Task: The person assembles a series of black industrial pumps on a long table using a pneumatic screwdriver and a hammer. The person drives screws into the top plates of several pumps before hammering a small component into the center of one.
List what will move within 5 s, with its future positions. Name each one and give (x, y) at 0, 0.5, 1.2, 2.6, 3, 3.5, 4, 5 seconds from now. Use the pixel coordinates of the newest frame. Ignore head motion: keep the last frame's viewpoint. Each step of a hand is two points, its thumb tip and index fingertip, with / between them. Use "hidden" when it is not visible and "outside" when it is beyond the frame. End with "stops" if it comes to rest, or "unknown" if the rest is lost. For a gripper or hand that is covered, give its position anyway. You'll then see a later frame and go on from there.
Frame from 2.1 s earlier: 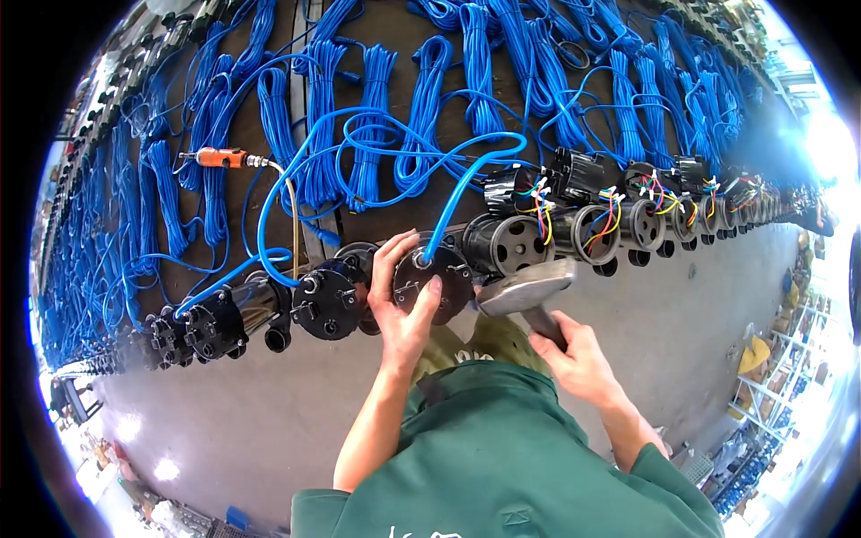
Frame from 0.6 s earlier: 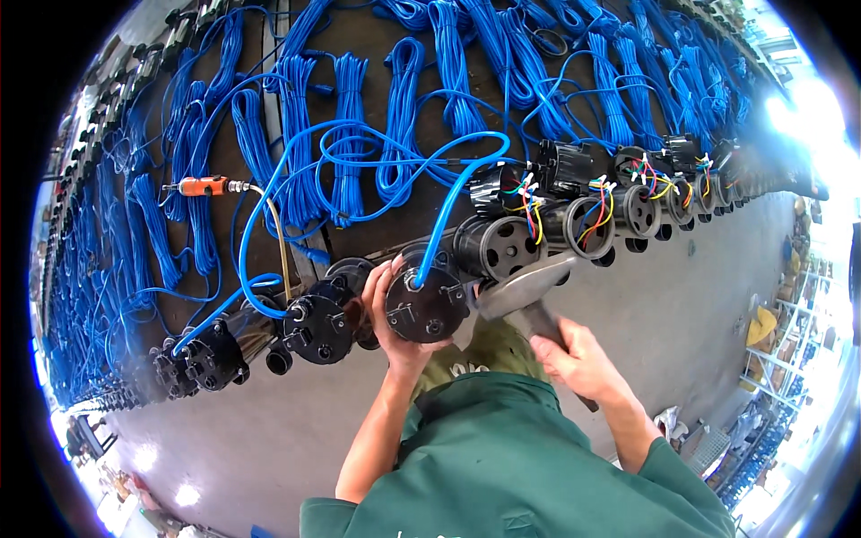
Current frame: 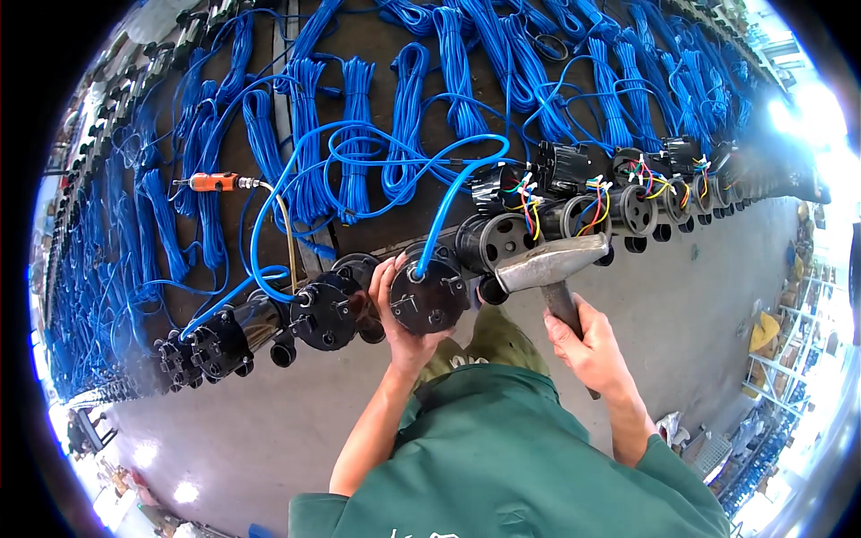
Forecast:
steel hammer with dark handle: (556, 277) (510, 289) (546, 292) (543, 293) (538, 289) (542, 288) (555, 292) (648, 217)
black pump cap with blue cable: (428, 297) (410, 310) (410, 314) (428, 299) (428, 281) (430, 285) (432, 284) (415, 282)
left hand: (465, 330)/(391, 262) (457, 332)/(400, 260) (474, 308)/(406, 254) (462, 317)/(441, 290) (459, 303)/(439, 278) (456, 304)/(443, 291) (453, 306)/(438, 293) (481, 296)/(466, 298)
right hand: (546, 319)/(553, 326) (517, 333)/(526, 313) (522, 329)/(534, 311) (545, 321)/(546, 341) (536, 319)/(542, 337) (522, 324)/(526, 337) (540, 326)/(544, 337) (656, 236)/(670, 215)

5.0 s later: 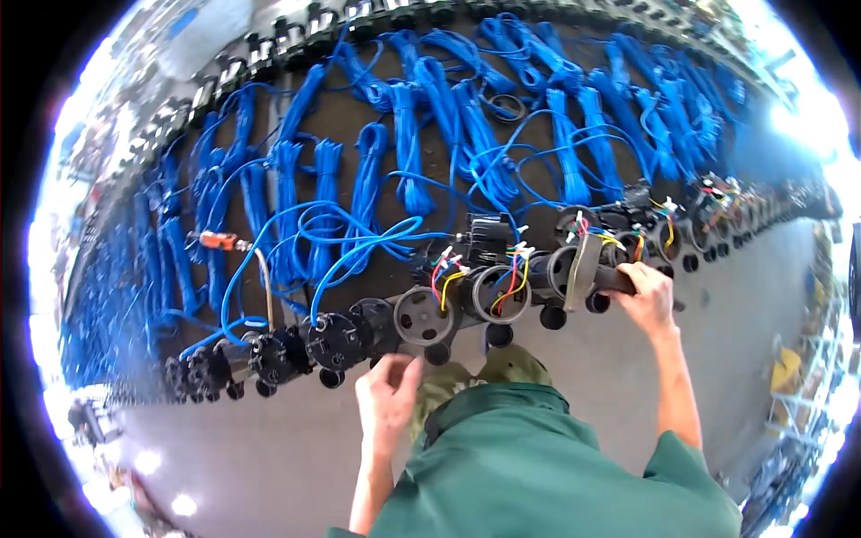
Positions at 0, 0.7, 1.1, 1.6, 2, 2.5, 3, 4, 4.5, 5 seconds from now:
steel hammer with dark handle: (596, 274) (598, 257) stops
black pump cap with blue cable: (435, 265) (401, 248) (442, 280) (443, 229) (453, 261) (447, 280) (445, 293) (422, 322) stops
left hand: (410, 358)/(400, 359) (388, 265)/(383, 237) (407, 303)/(409, 257) (424, 265)/(439, 252) (461, 301)/(448, 276) (446, 312)/(385, 290) (446, 332)/(397, 304) (425, 325)/(408, 288) (426, 330)/(409, 286) (448, 345)/(392, 292)
right hand: (604, 294)/(619, 270) (468, 238)/(459, 243) (455, 218)/(435, 247) (438, 171)/(403, 203) (408, 229)/(413, 255) (415, 243)/(423, 258) (417, 252)/(427, 262) (362, 268)/(367, 280) (594, 237)/(592, 214) (614, 264)/(599, 239)

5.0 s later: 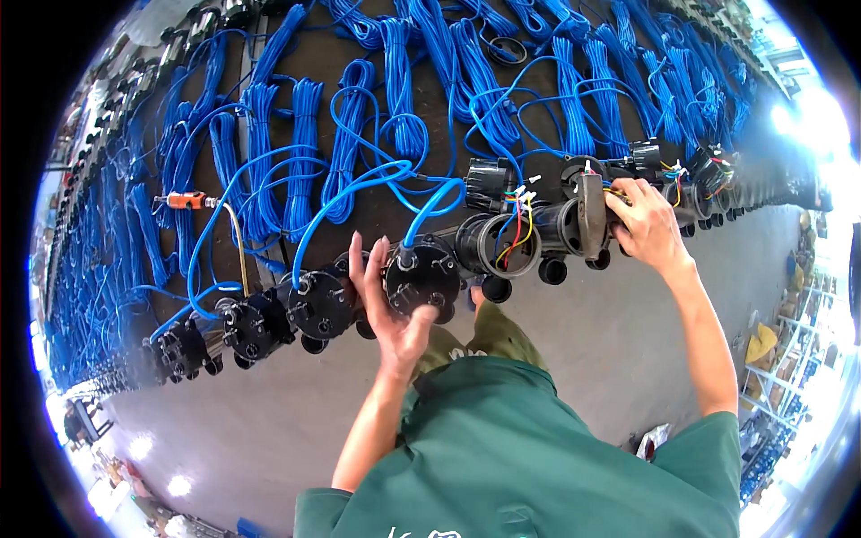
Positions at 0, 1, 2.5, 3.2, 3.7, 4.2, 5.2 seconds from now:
steel hammer with dark handle: (603, 213) (508, 262) (463, 299) (427, 287) (555, 263) (553, 305) (512, 297)
black pump cap with blue cable: (421, 282) (406, 286) (378, 318) (387, 315) (402, 301) (423, 278) (424, 287)
left hand: (449, 303)/(383, 242) (452, 302)/(400, 243) (456, 287)/(406, 237) (456, 284)/(407, 235) (450, 296)/(388, 255) (452, 296)/(442, 291) (447, 302)/(438, 294)
right hand: (621, 222)/(610, 194) (516, 287)/(517, 287) (483, 316)/(493, 294) (470, 296)/(476, 276) (545, 295)/(551, 297) (537, 333)/(551, 340) (509, 327)/(515, 327)

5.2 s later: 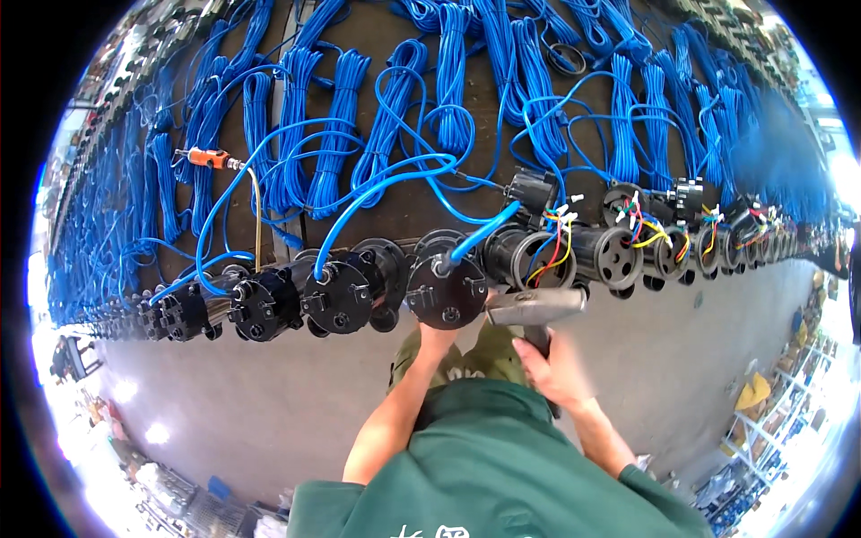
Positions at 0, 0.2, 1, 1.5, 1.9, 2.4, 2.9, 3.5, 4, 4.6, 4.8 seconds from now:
steel hammer with dark handle: (537, 317) (584, 314) (638, 346) (675, 250) (679, 237) (696, 239) stops
black pump cap with blue cable: (530, 194) (530, 194) (530, 194) (530, 194) (491, 179) (530, 165) (517, 171) (604, 207) (593, 206) (567, 233) (571, 234)
left hand: (463, 305)/(456, 295) (468, 304)/(457, 289) (459, 317)/(448, 312) (451, 304)/(438, 318) (493, 178)/(475, 178) (496, 191)/(494, 144) (490, 180)/(483, 148) (591, 210)/(628, 189) (577, 246)/(559, 246) (556, 274)/(534, 248) (554, 272)/(540, 248)
right hand: (527, 345)/(531, 345) (552, 341)/(556, 347) (618, 356)/(623, 364) (686, 273)/(702, 256) (697, 245)/(705, 223) (576, 179)/(551, 149) (569, 156)/(569, 148) (596, 133)/(573, 154) (602, 155)/(588, 163) (573, 170)/(565, 180) (578, 169)/(570, 179)

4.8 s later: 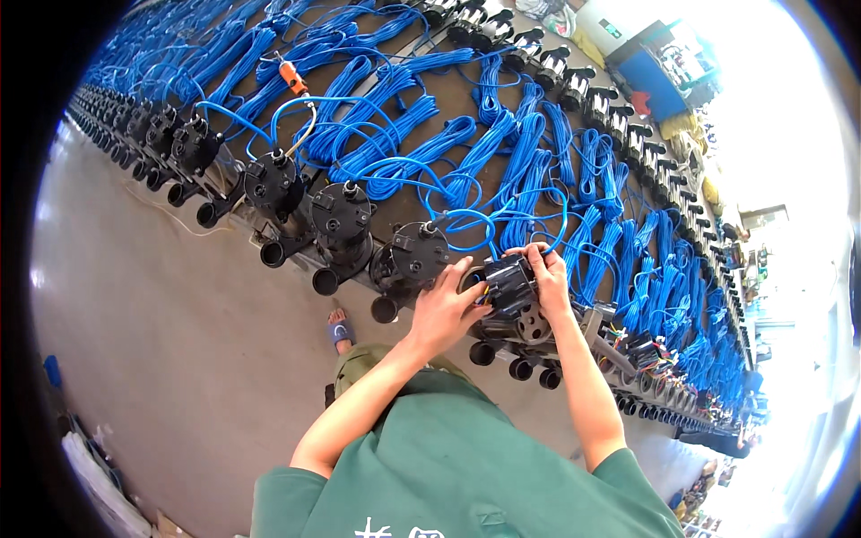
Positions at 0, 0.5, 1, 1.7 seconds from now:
steel hammer with dark handle: (600, 340) (600, 340) (600, 340) (587, 351)
black pump cap with blue cable: (510, 285) (492, 288) (483, 283) (485, 295)
left hand: (483, 310)/(482, 287) (466, 320)/(465, 283) (488, 291)/(476, 254) (481, 298)/(477, 267)
right hand: (535, 245)/(525, 252) (519, 256)/(512, 257) (491, 265)/(490, 260) (596, 367)/(604, 355)

